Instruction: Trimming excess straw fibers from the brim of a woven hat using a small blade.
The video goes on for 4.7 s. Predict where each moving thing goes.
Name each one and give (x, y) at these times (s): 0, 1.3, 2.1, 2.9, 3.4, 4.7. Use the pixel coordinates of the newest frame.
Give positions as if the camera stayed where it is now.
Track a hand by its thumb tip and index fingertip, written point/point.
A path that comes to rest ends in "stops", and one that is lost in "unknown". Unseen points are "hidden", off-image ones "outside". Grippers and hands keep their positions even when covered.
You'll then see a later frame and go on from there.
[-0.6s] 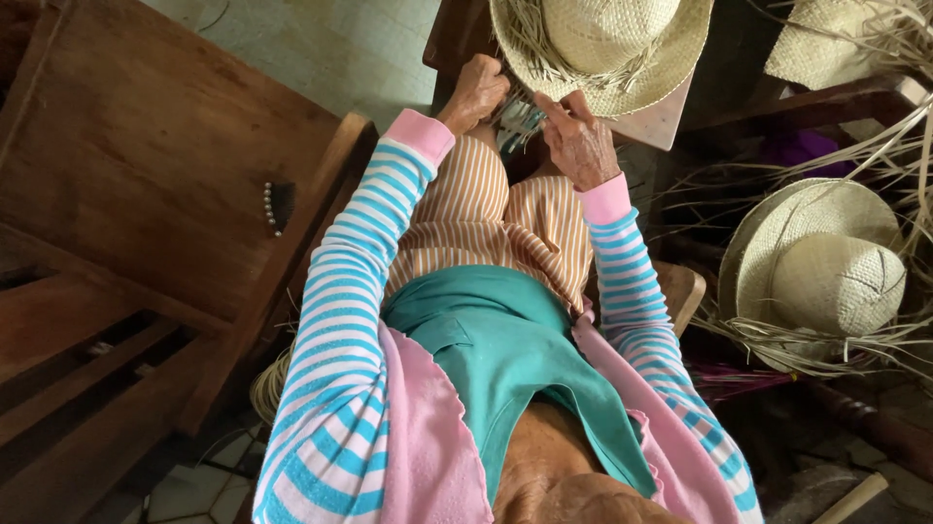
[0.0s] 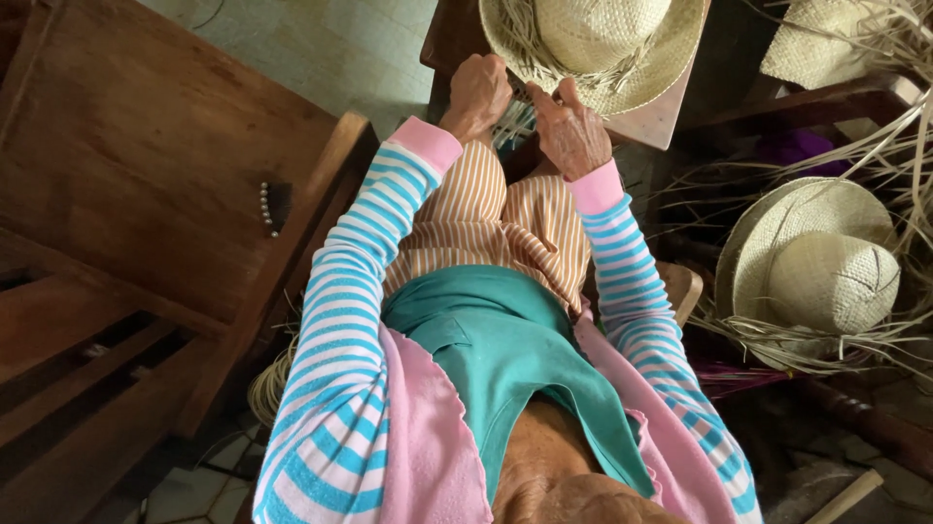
woven straw hat with loose fibers: (595, 29) (621, 26) (615, 31) (628, 34) (615, 37) (624, 42)
left hand: (501, 77)/(495, 86) (512, 69)/(495, 60) (511, 61)/(505, 70) outside/(589, 7) (506, 85)/(491, 79) unknown
right hand: (546, 110)/(532, 83) (564, 110)/(559, 77) (558, 108)/(549, 78) (559, 94)/(551, 76) (557, 122)/(548, 92) (563, 104)/(556, 74)

